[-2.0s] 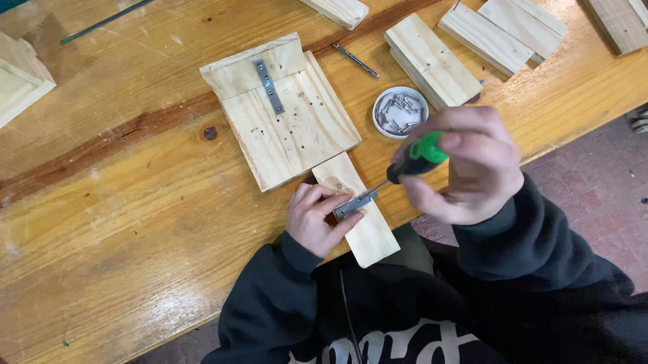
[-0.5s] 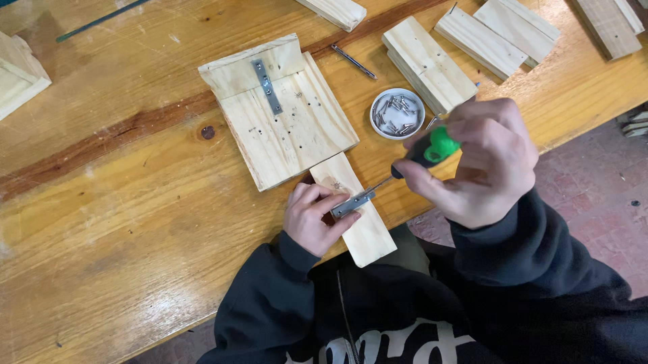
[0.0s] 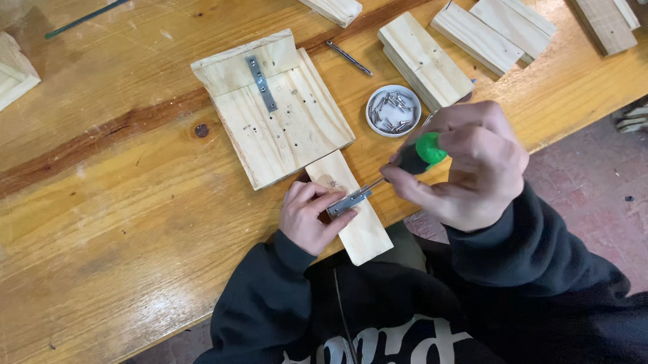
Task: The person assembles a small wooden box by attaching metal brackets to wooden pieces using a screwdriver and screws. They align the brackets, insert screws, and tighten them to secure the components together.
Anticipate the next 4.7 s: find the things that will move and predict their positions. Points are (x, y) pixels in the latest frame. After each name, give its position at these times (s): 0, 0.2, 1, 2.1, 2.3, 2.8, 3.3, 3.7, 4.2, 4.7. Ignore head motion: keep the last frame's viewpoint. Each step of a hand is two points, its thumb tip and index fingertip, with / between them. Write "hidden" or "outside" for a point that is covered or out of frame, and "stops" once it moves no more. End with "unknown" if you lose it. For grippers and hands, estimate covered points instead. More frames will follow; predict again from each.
green and black screwdriver: (401, 165) (400, 168) (399, 161) (402, 162) (402, 165) (402, 164) (403, 175) (470, 131) (388, 152) (385, 154)
small pine plank: (349, 207) (349, 208) (349, 207) (347, 206) (347, 207) (348, 207) (349, 208) (349, 208) (360, 198) (367, 195)
metal angle bracket: (348, 202) (348, 202) (348, 202) (346, 201) (347, 202) (348, 202) (348, 203) (349, 203) (359, 193) (366, 191)
left hand: (357, 211)/(346, 193) (356, 211)/(346, 193) (356, 212)/(346, 194) (354, 210)/(344, 191) (355, 211)/(344, 192) (354, 211)/(344, 193) (356, 212)/(346, 193) (347, 231)/(340, 195) (360, 221)/(352, 193) (358, 205)/(354, 192)
right hand: (389, 170)/(438, 143) (413, 163)/(451, 135) (402, 157)/(444, 123) (413, 166)/(465, 133) (428, 173)/(459, 140) (428, 159)/(452, 135) (405, 168)/(450, 143) (494, 140)/(538, 111) (393, 170)/(413, 169) (399, 129)/(402, 121)

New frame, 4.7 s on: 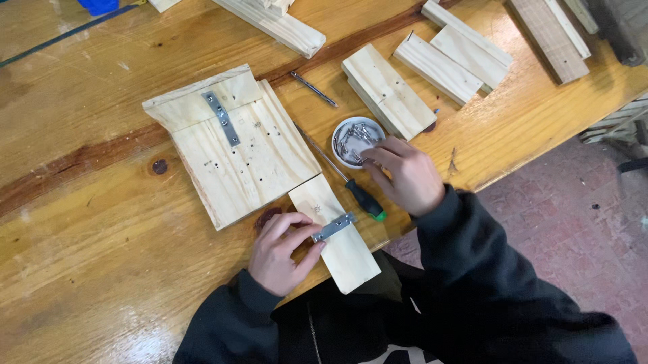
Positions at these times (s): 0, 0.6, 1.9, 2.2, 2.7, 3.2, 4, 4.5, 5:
green and black screwdriver: (353, 187) (353, 187) hidden hidden hidden hidden hidden (356, 186) (416, 152)
left hand: (325, 243)/(321, 230) (319, 241)/(319, 230) (315, 243)/(309, 239) (315, 244)/(309, 240) (317, 243)/(313, 240) (318, 242)/(313, 240) (326, 239)/(318, 241) (321, 239)/(322, 234) (324, 237)/(322, 231)
right hand: (365, 163)/(367, 155) (355, 149)/(360, 154) (319, 229)/(326, 233) (323, 226)/(328, 232) (324, 225)/(327, 229) (317, 243)/(331, 232) (313, 242)/(330, 227) (363, 209)/(366, 193) (438, 154)/(486, 129)

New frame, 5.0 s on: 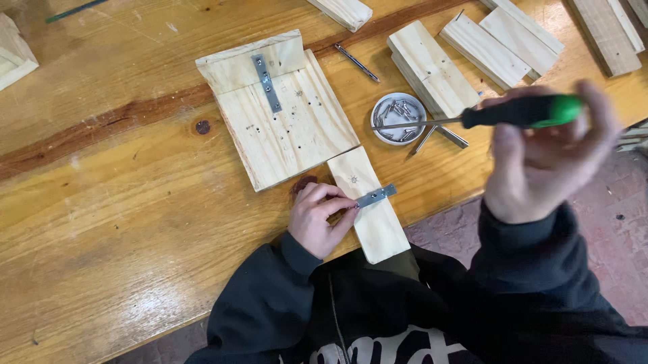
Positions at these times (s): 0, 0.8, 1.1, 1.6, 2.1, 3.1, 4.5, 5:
green and black screwdriver: (476, 117) (427, 167) (427, 167) (422, 173) (410, 165) (406, 169) (415, 175) (420, 180)
left hand: (358, 208)/(356, 202) (356, 208)/(355, 203) (356, 208)/(355, 203) (357, 208)/(355, 202) (356, 208)/(355, 203) (354, 217)/(346, 194) stops
right hand: (497, 122)/(560, 92) (454, 167)/(492, 122) (451, 166)/(490, 117) (430, 174)/(488, 137) (419, 165)/(462, 120) (422, 169)/(449, 136) (415, 184)/(458, 161) (418, 183)/(473, 165)

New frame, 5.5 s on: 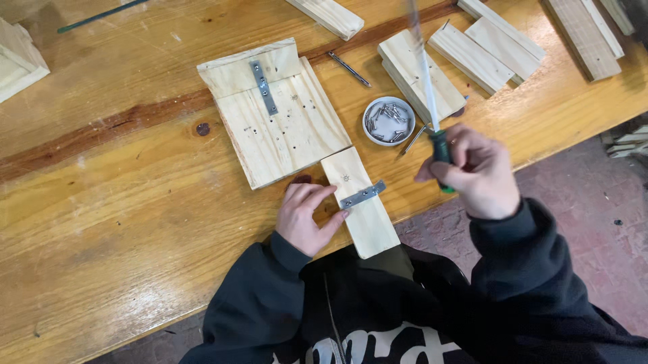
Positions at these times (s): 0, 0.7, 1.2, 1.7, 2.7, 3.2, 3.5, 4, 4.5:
green and black screwdriver: (437, 138) (379, 172) (400, 168) (403, 165) (386, 189) stops
small pine plank: (360, 202) (360, 202) (358, 200) (293, 187) (274, 188) stops
metal angle bracket: (362, 196) (363, 196) (367, 192) (314, 185) (295, 191) stops
small silver screw: (366, 193) (366, 193) (364, 193) (303, 184) hidden hidden hidden hidden hidden
small silver screw: (348, 202) (348, 202) (351, 197) (292, 186) (274, 189) (275, 189) (274, 189) (274, 190) (279, 190)
left hand: (346, 212)/(336, 187) (353, 219)/(331, 192) (362, 204)/(327, 167) (298, 192)/(280, 169) (278, 193)/(271, 199) (278, 194)/(268, 201) (277, 194)/(271, 199) (277, 196)/(262, 212) (279, 196)/(268, 206)
right hand: (437, 166)/(465, 172) (398, 190)/(371, 167) (402, 193)/(391, 178) (389, 181)/(390, 140) (405, 179)/(369, 182) (403, 175)/(369, 182) (396, 177)/(367, 181) (378, 202)/(372, 181) (383, 198)/(375, 190)

